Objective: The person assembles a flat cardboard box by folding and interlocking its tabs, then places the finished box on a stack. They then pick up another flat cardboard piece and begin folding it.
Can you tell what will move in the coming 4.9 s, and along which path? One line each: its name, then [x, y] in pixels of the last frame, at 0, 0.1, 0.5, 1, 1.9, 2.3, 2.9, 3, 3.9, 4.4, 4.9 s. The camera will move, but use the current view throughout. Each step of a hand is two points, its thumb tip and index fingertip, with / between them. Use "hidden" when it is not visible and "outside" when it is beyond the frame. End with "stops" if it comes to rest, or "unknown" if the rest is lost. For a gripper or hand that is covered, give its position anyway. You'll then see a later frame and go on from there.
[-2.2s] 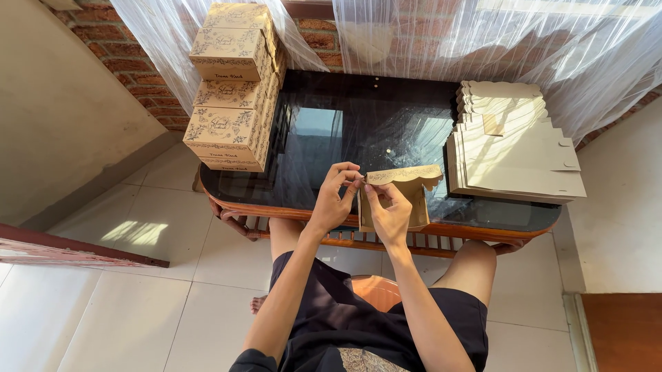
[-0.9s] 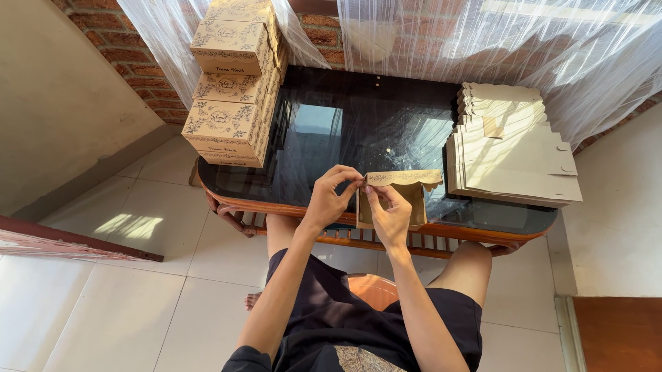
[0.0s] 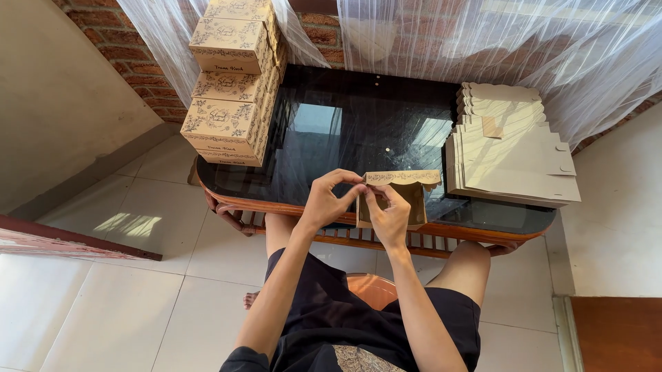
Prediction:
left hand: [364, 188]/[364, 181] [367, 191]/[364, 181] [364, 185]/[365, 178] [365, 184]/[364, 184] [365, 178]/[365, 172] [362, 174]/[361, 177] [366, 183]/[356, 173] [364, 182]/[356, 174] [386, 189]/[388, 180] [389, 188]/[392, 185] [373, 185]/[375, 181]
right hand: [365, 186]/[364, 184] [364, 187]/[363, 185] [367, 187]/[367, 184] [369, 186]/[368, 184] [426, 189]/[455, 172] [435, 183]/[429, 178] [428, 175]/[427, 171] [429, 175]/[436, 165] [398, 187]/[396, 177] [397, 187]/[394, 184] [407, 188]/[406, 185]

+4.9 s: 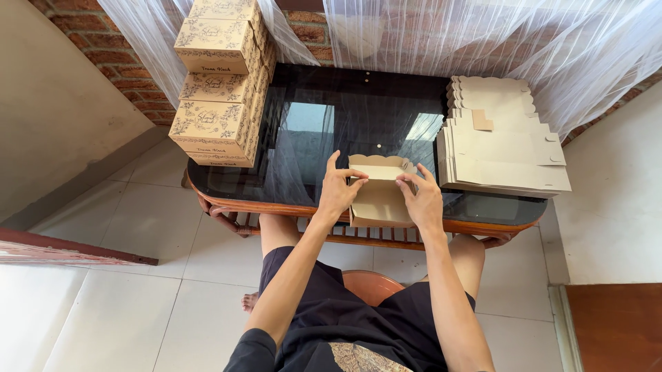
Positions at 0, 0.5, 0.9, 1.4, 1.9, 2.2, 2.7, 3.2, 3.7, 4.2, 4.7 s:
floral-printed kraft cardboard box: [383, 192] [382, 190] [383, 185] [384, 179] [384, 181] [384, 186] [380, 191] [376, 186] stops
left hand: [365, 181]/[367, 176] [358, 180]/[360, 173] [356, 173]/[342, 162] [352, 170]/[340, 147] [344, 174]/[349, 157] [344, 176]/[353, 156] [345, 196]/[352, 162] [347, 208]/[347, 175] [345, 202]/[343, 182] [345, 201]/[343, 185] [373, 184]/[379, 162]
right hand: [399, 182]/[398, 179] [400, 183]/[403, 180] [416, 180]/[426, 162] [419, 177]/[423, 158] [420, 181]/[425, 164] [419, 176]/[421, 165] [412, 203]/[412, 173] [404, 209]/[407, 178] [403, 203]/[404, 189] [401, 206]/[402, 191] [391, 199]/[400, 190]

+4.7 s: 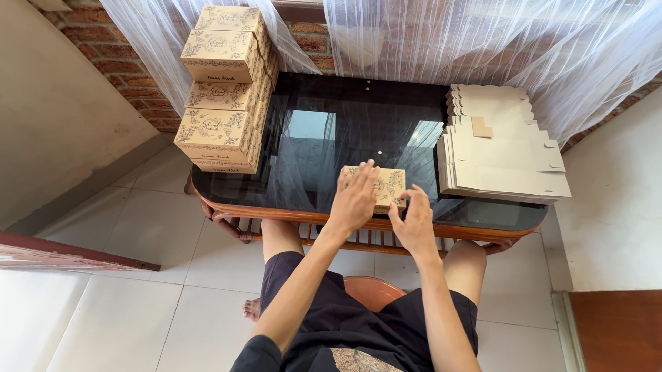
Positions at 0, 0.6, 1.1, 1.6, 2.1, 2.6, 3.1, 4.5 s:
floral-printed kraft cardboard box: [374, 189] [375, 188] [375, 189] [373, 183] [369, 179] [366, 175] [367, 173] [214, 84]
left hand: [374, 190]/[380, 169] [371, 192]/[364, 169] [372, 197]/[344, 158] [363, 192]/[344, 166] [357, 185]/[339, 169] [352, 182]/[335, 168] [353, 183]/[335, 167] [205, 79]/[172, 84]
right hand: [392, 206]/[401, 197] [378, 192]/[388, 172] [376, 198]/[404, 166] [371, 198]/[406, 171] [370, 196]/[403, 171] [370, 199]/[391, 178] [370, 198]/[412, 172] [376, 199]/[384, 174]

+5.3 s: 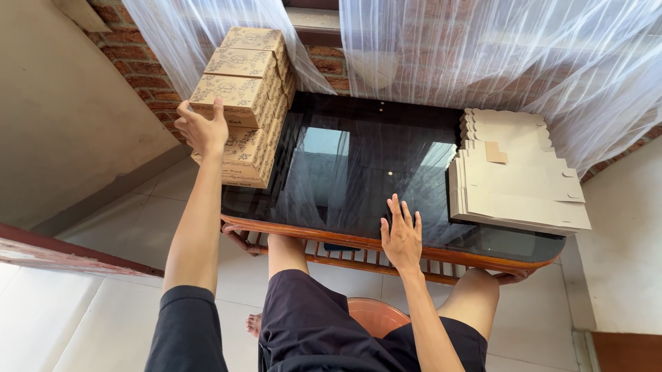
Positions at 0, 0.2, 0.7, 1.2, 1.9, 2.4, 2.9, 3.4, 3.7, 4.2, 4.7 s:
left hand: [219, 101]/[188, 104] [206, 99]/[179, 99] [340, 197]/[336, 206] stops
right hand: [384, 219]/[393, 196] [384, 221]/[392, 197] [391, 220]/[394, 205] [464, 204]/[486, 200] [475, 206]/[492, 202] [480, 222]/[490, 208] [481, 206]/[496, 198] [494, 173]/[498, 186] [469, 214]/[481, 203] [481, 216]/[495, 202] [493, 207]/[495, 208]

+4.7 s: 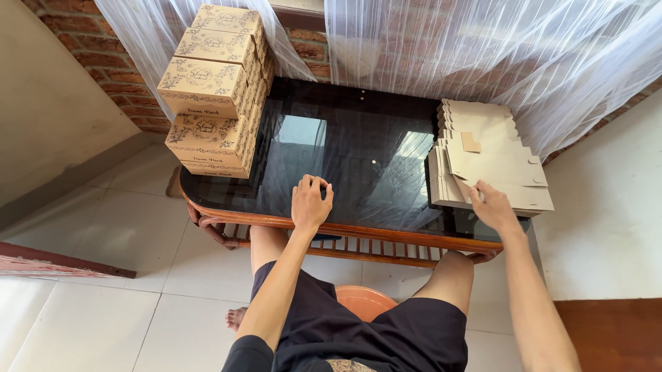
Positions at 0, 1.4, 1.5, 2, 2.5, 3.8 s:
flat scalloped cardboard box blank: [491, 153] [513, 148] [497, 146] [509, 141] [469, 131] [378, 170]
left hand: [329, 186]/[324, 191] [327, 186]/[324, 192] [327, 186]/[323, 191] [328, 186]/[324, 191] [328, 186]/[323, 191] [324, 203]/[336, 190]
right hand: [469, 190]/[469, 192] [514, 193]/[507, 195] [500, 197]/[491, 192] [478, 195]/[505, 170] [454, 191]/[462, 185] [360, 180]/[369, 166]

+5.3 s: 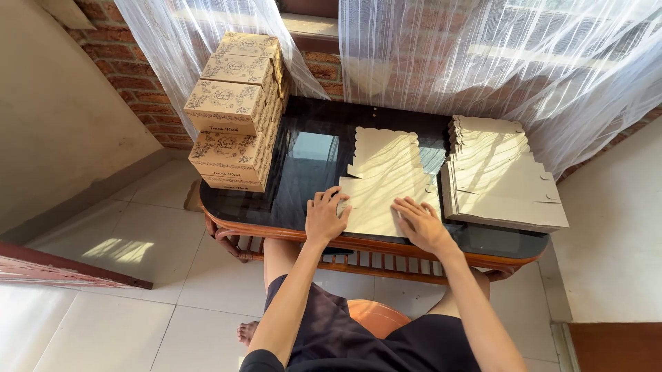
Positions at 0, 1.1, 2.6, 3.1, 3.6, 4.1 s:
left hand: [348, 207]/[347, 202] [357, 225]/[350, 201] [346, 202]/[346, 192] stops
right hand: [399, 220]/[391, 206] [394, 229]/[406, 203] [409, 208]/[419, 198] [353, 220]/[361, 199] [388, 212]/[396, 194] [396, 207]/[405, 192]

